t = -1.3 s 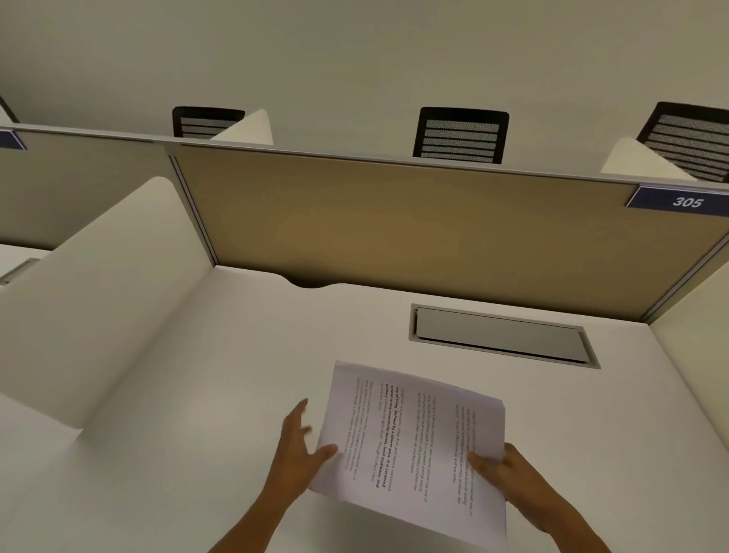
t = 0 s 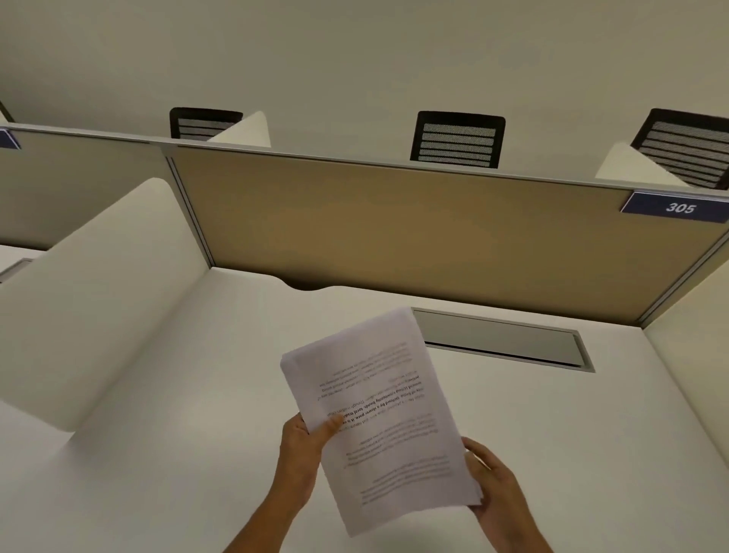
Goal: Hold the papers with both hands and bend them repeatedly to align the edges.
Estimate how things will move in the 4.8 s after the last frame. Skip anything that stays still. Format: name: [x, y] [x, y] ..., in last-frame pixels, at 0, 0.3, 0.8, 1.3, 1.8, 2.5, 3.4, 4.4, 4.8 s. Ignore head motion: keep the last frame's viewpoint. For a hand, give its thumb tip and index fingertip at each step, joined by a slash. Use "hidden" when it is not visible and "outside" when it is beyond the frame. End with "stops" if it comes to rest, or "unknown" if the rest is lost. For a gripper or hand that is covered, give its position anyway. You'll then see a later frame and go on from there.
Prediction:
stack of printed white papers: [382, 418] [393, 444] [395, 458] [394, 460] [394, 453] [376, 458] [393, 465] [395, 459] [394, 455]
left hand: [342, 418]/[340, 405] [358, 433]/[356, 422] [365, 455]/[360, 429] [365, 456]/[360, 435] [360, 459]/[359, 449] [347, 433]/[349, 432] [325, 453]/[336, 446] [333, 482]/[334, 472] [329, 482]/[331, 479]
right hand: [459, 463]/[451, 446] [422, 442]/[419, 426] [423, 453]/[418, 442] [420, 458]/[412, 446] [419, 459]/[414, 454] [427, 448]/[416, 442] [451, 467]/[445, 451] [443, 476]/[447, 468] [444, 476]/[446, 470]

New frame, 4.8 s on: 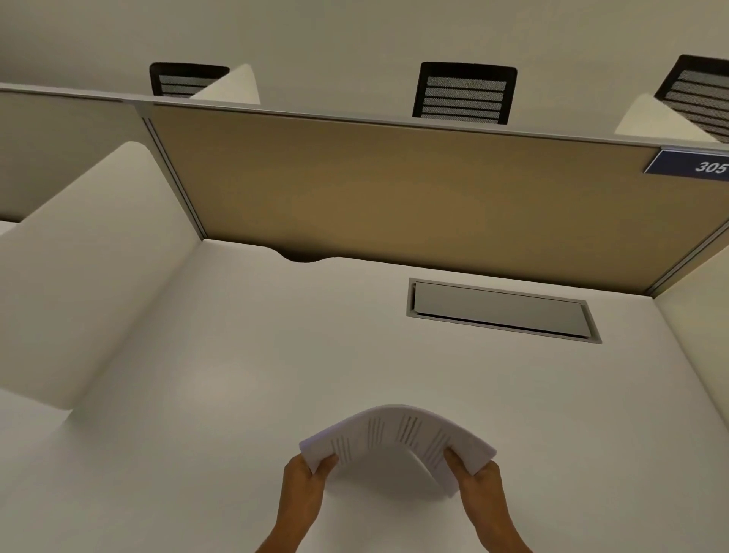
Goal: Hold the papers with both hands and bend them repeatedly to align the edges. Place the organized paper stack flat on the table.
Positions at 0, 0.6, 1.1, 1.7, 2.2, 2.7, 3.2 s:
stack of printed white papers: [395, 432] [387, 432] [389, 422] [345, 386] [248, 363] [201, 319] [204, 299]
left hand: [330, 459]/[332, 456] [329, 401]/[328, 399] [301, 380]/[303, 378] [288, 402]/[290, 404] [205, 358]/[203, 357] [169, 316]/[164, 322] [181, 293]/[170, 296]
right hand: [447, 452]/[448, 446] [442, 445]/[437, 438] [431, 451]/[432, 439] [368, 434]/[382, 421] [297, 410]/[295, 402] [232, 358]/[227, 356] [222, 334]/[220, 332]

